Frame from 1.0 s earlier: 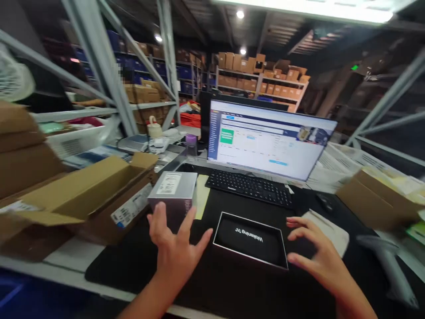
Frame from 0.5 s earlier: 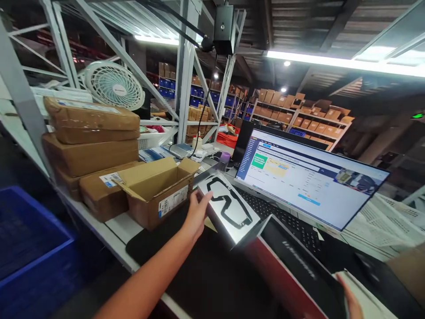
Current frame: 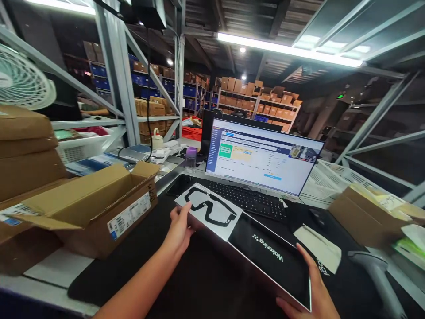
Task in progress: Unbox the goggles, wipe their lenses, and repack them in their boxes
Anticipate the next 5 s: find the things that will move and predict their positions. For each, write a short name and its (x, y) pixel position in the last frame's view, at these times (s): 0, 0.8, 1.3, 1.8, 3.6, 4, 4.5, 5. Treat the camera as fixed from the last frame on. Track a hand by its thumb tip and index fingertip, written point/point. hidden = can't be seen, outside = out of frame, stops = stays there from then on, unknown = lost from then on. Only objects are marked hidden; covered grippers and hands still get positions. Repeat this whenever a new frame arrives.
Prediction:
silver and red goggles box sleeve: (209, 215) (238, 234) (237, 228) (237, 224) (240, 224) (242, 229) stops
grey barcode scanner: (377, 275) (377, 275) (377, 275) hidden (370, 267) (370, 267) hidden hidden
yellow sticker sheet: (198, 205) (198, 205) (198, 205) (198, 205) (198, 205) (203, 195) (195, 206) (194, 209)
black computer mouse: (317, 217) (317, 217) (317, 217) (317, 217) (314, 214) (314, 217) (326, 210) hidden
right hand: (283, 288)/(296, 246) (281, 294)/(274, 237) (340, 255)/(363, 249) unknown

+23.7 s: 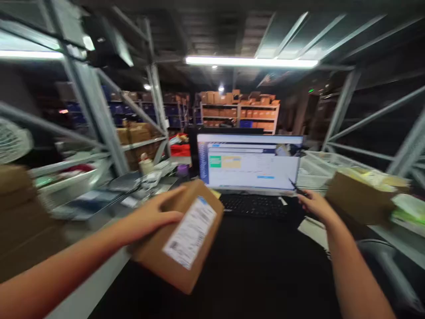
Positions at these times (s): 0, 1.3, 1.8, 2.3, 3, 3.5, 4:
cardboard parcel containing goggles: (183, 235) (198, 266) (204, 262) (205, 262) (201, 263) (197, 269) (201, 264)
black utility knife: (300, 191) (189, 237) (273, 253) (218, 222) (220, 223) (225, 219) (249, 217)
left hand: (187, 214)/(188, 195) (182, 291)/(188, 275) (203, 276)/(199, 244) (210, 280)/(201, 247) (216, 290)/(201, 265) outside/(204, 300) (201, 261)/(212, 234)
right hand: (292, 195)/(293, 195) (208, 236)/(205, 241) (288, 248)/(277, 247) (212, 244)/(212, 224) (215, 246)/(216, 224) (216, 241)/(219, 222) (245, 221)/(241, 220)

